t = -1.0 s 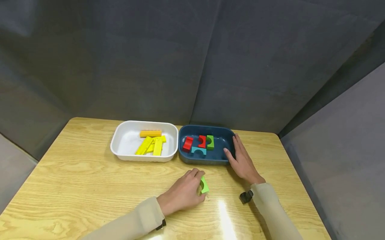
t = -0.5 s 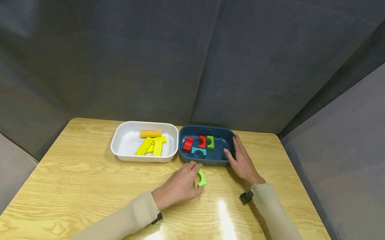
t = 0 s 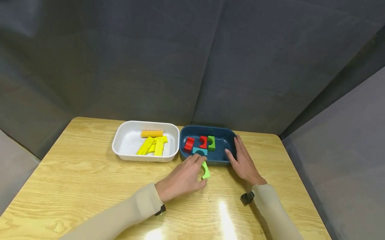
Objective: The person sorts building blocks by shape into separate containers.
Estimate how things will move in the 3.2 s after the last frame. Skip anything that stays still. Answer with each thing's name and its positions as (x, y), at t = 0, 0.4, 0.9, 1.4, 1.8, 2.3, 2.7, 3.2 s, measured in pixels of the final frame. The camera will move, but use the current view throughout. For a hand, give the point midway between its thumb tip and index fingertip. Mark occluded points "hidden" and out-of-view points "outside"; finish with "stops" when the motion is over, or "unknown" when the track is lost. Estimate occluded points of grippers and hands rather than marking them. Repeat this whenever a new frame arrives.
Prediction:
light green arch block: (206, 171) (211, 161) (216, 150) (217, 148) (217, 149) (211, 153) stops
left hand: (212, 168) (216, 158) (220, 148) (221, 145) (222, 146) (223, 146) (220, 153) (213, 164)

